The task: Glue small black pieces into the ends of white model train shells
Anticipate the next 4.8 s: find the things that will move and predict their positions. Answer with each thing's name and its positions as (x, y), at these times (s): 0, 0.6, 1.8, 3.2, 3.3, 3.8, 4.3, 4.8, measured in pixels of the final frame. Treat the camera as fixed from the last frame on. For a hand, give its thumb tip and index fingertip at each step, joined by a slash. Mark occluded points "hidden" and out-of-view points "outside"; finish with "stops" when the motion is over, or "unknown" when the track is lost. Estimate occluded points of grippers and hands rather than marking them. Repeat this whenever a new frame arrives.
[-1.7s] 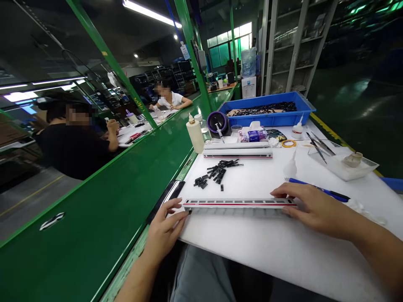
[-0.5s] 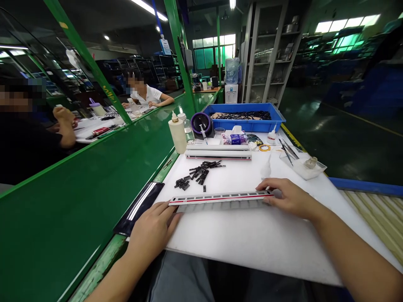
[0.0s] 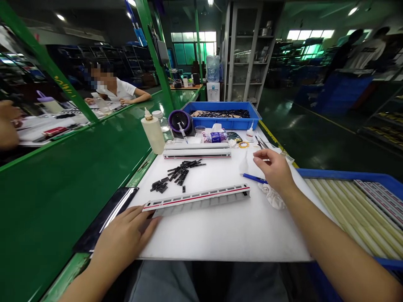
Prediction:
small white glue squeeze bottle: (244, 165) (200, 142) (157, 197) (157, 195) (158, 195) (158, 194) (246, 136) (244, 154)
right hand: (251, 161)/(251, 158) (198, 144)/(196, 132) (137, 199)/(157, 211) (140, 196)/(159, 209) (140, 196)/(160, 209) (141, 196)/(160, 209) (254, 125)/(237, 136) (240, 159)/(244, 153)

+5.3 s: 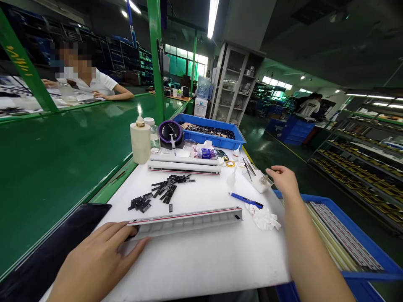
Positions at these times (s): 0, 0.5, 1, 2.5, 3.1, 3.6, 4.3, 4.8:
white model train shell with red stripe: (189, 221) (192, 222) (196, 224) (191, 222) (193, 215) (189, 214) (192, 214) (189, 216)
thin applicator stick: (264, 174) (228, 196) (136, 250) hidden (256, 177) (259, 179) (257, 178) hidden
small black plastic piece: (133, 231) hidden hidden hidden (138, 222) (138, 224) (143, 223) (148, 222)
left hand: (143, 240)/(136, 233) (143, 240)/(136, 238) (143, 244)/(131, 247) (143, 242)/(134, 237) (133, 243)/(139, 232) (127, 237)/(137, 237) (162, 234)/(168, 224) (218, 215)/(217, 218)
right hand: (266, 169)/(268, 169) (287, 169)/(287, 172) (147, 244)/(148, 238) unknown

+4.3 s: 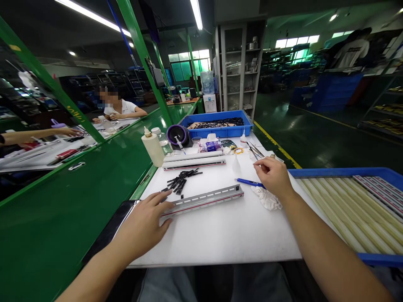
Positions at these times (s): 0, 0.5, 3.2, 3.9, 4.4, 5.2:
white model train shell with red stripe: (203, 200) (197, 203) (196, 223) (197, 215) stops
small black plastic piece: hidden hidden hidden hidden (162, 192) (191, 178)
left hand: (170, 217)/(176, 209) (217, 199)/(220, 202) (138, 256)/(114, 227) (177, 198)/(183, 192) (160, 195)/(158, 197) (189, 179)/(189, 186)
right hand: (258, 169)/(253, 169) (245, 195)/(243, 197) (252, 247)/(243, 225) (237, 239)/(229, 223) (259, 197)/(253, 193) (213, 175)/(210, 176)

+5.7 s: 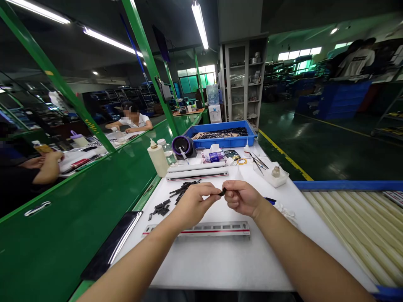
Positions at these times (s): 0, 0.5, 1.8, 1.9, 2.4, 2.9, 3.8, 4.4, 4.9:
left hand: (219, 195)/(223, 199) (217, 193)/(219, 195) (218, 192)/(218, 195) (208, 192)/(208, 195) (177, 198)/(173, 201) (179, 203)/(177, 204) (180, 202)/(180, 206) (210, 196)/(206, 203) (205, 181)/(202, 177)
right hand: (224, 186)/(229, 190) (221, 191)/(222, 198) (222, 184)/(227, 190) (218, 186)/(221, 190) (225, 192)/(222, 192) (229, 192)/(219, 187) (217, 191)/(211, 189) (212, 185)/(217, 190) (219, 197)/(221, 197)

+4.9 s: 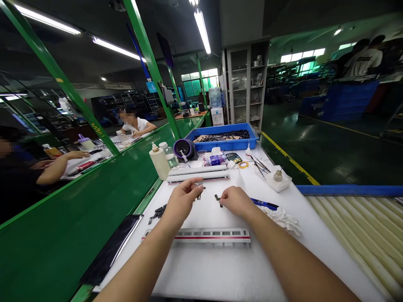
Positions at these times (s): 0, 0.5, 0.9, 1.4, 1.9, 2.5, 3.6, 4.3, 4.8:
white model train shell with red stripe: (198, 236) (198, 236) (198, 236) (198, 236) (198, 236) (155, 242) (150, 247) (153, 243) (153, 243)
small white glue squeeze bottle: (239, 180) (239, 180) (239, 180) (239, 180) (239, 180) (239, 180) (243, 174) (233, 185) (228, 190)
small black plastic piece: (200, 188) (212, 184) (218, 194) (215, 188) (223, 181) (211, 202) (202, 213) stops
left hand: (205, 185)/(203, 181) (210, 185)/(206, 187) (215, 198)/(215, 202) (213, 190)/(215, 196) (169, 203)/(167, 209) (194, 231)/(194, 212) (190, 226)/(203, 216) (196, 221)/(204, 216) (200, 221)/(205, 217)
right hand: (220, 201)/(222, 202) (217, 185)/(214, 183) (219, 189)/(221, 192) (217, 186)/(218, 190) (225, 176)/(225, 180) (217, 195)/(217, 199) (241, 175)/(245, 163) (229, 180)/(227, 175) (216, 187)/(219, 196)

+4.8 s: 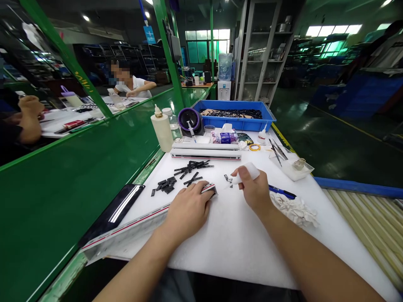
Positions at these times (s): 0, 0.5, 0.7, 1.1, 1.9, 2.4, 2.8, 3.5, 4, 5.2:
small white glue squeeze bottle: (249, 172) (235, 178) (235, 178) (235, 177) (236, 177) (236, 177) (286, 152) (254, 167) stops
thin applicator stick: hidden hidden hidden hidden hidden hidden hidden hidden (301, 158) (216, 191)
right hand: (237, 166)/(235, 177) (225, 174)/(225, 184) (224, 174)/(225, 184) (224, 174)/(225, 184) (225, 172)/(226, 184) (225, 173)/(227, 185) (280, 145)/(278, 146) (253, 170)/(254, 159) (307, 154)/(307, 156) (219, 184)/(221, 190)

